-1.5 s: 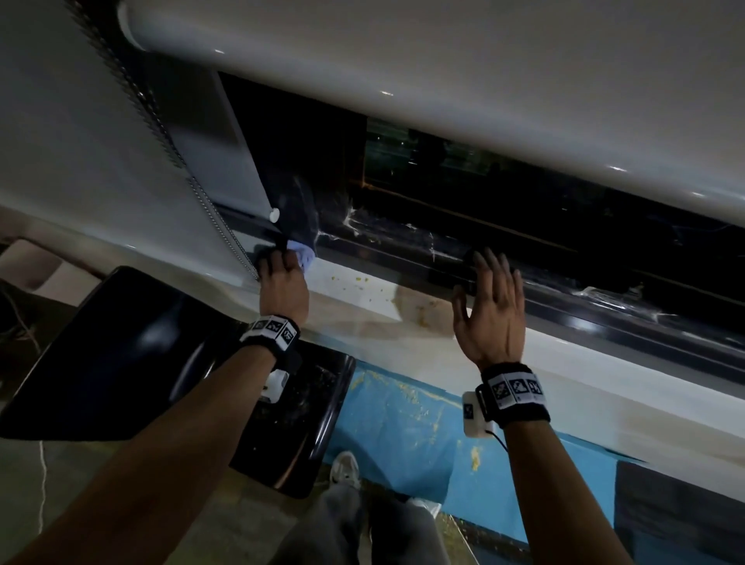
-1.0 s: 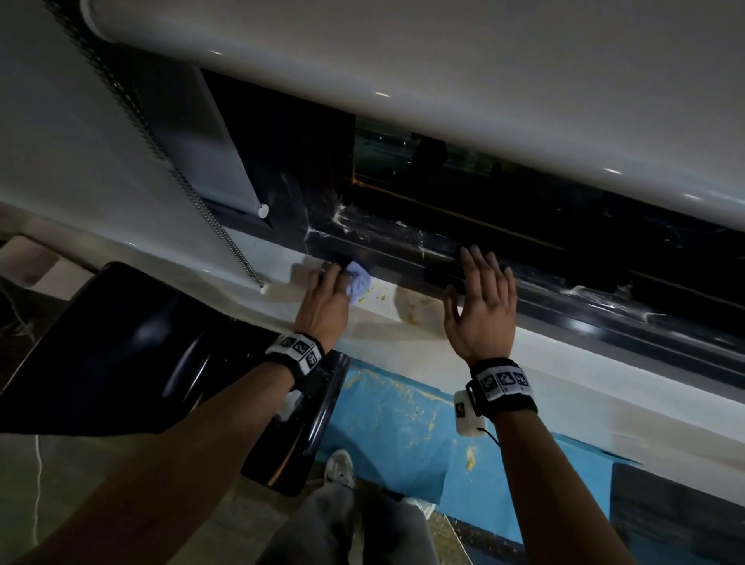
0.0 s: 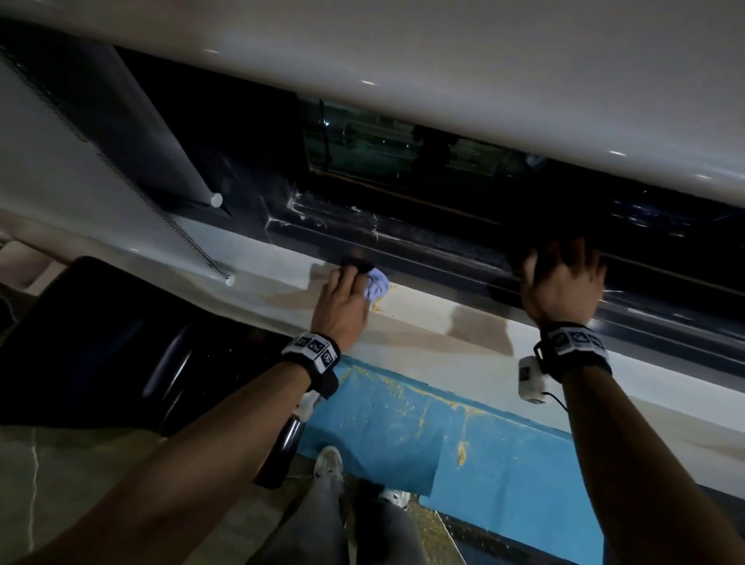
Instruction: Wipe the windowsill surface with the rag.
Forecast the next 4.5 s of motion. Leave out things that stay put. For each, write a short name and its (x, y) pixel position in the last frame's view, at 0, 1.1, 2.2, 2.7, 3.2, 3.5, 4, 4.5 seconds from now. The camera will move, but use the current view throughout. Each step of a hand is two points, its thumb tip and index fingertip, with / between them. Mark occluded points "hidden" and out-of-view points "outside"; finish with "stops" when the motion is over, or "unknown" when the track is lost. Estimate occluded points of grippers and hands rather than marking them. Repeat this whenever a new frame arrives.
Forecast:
light blue rag: (375, 284) (433, 318) (488, 322) (491, 363) (486, 393) (513, 420) (531, 421) (595, 421)
left hand: (357, 306)/(359, 285) (405, 332)/(424, 313) (461, 337)/(472, 321) (475, 367)/(480, 356) (474, 374)/(465, 383) (501, 404)/(480, 407) (539, 390)/(517, 401) (569, 415)/(578, 416)
right hand: (538, 251)/(554, 247) (534, 253)/(541, 251) (532, 251)/(541, 253) (533, 257)/(538, 252) (504, 400)/(503, 389) (531, 414)/(529, 453) (518, 433)/(526, 398) (606, 417)/(594, 418)

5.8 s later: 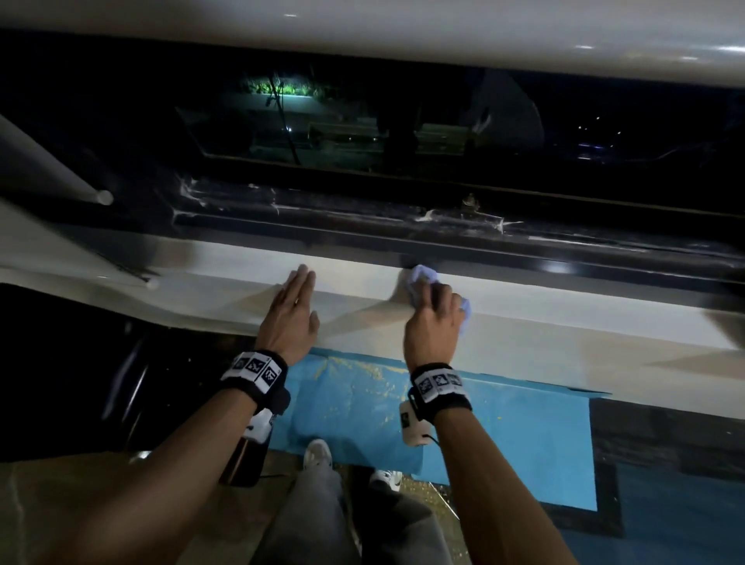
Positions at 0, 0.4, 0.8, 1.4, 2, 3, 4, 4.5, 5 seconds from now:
light blue rag: (431, 290) (411, 286) (365, 278) (359, 277) (277, 264) (184, 280) (186, 249) (262, 269) (345, 281)
left hand: (311, 312)/(307, 272) (278, 313)/(277, 267) (259, 310)/(261, 264) (236, 308)/(238, 264) (202, 314)/(199, 265) (188, 292)/(182, 259) (175, 279)/(183, 250) (256, 287)/(264, 266) (333, 310)/(346, 283)
right hand: (429, 320)/(427, 283) (418, 312)/(409, 279) (373, 309)/(365, 272) (362, 317)/(363, 281) (283, 297)/(278, 266) (193, 268)/(201, 270) (269, 218)/(281, 190) (295, 249)/(297, 224) (401, 329)/(396, 306)

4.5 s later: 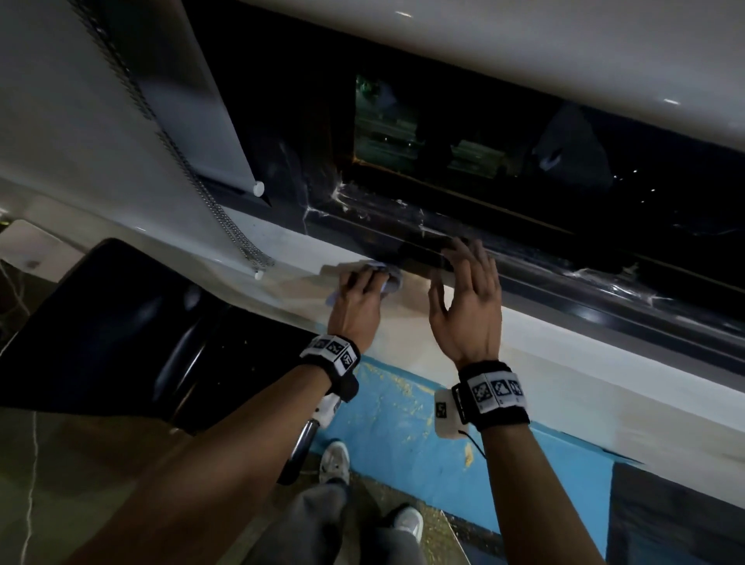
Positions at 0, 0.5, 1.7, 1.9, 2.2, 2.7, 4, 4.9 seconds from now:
light blue rag: (378, 282) (462, 313) (517, 325) (555, 339) (648, 375) outside outside (700, 486)
left hand: (370, 299)/(381, 279) (444, 339)/(463, 315) (454, 361)/(462, 312) (479, 367)/(490, 322) (573, 398)/(588, 355) (627, 428)/(648, 386) (624, 436)/(652, 390) (640, 508)/(632, 497)
right hand: (441, 277)/(448, 252) (520, 377)/(519, 353) (513, 351)/(507, 316) (552, 367)/(548, 331) (641, 406)/(644, 366) outside outside outside/(716, 477)

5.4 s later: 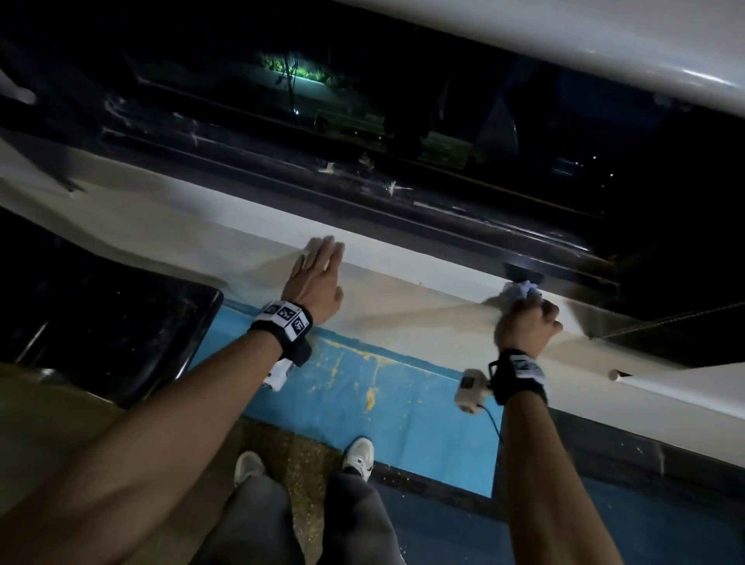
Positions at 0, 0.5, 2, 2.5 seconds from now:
light blue rag: (523, 294) (379, 254) (220, 228) (174, 307)
left hand: (338, 289)/(339, 243) (315, 296)/(331, 248) (185, 258)/(194, 227) (153, 288)/(171, 277)
right hand: (525, 307)/(531, 296) (387, 289)/(386, 252) (225, 239)/(222, 220) (202, 278)/(190, 293)

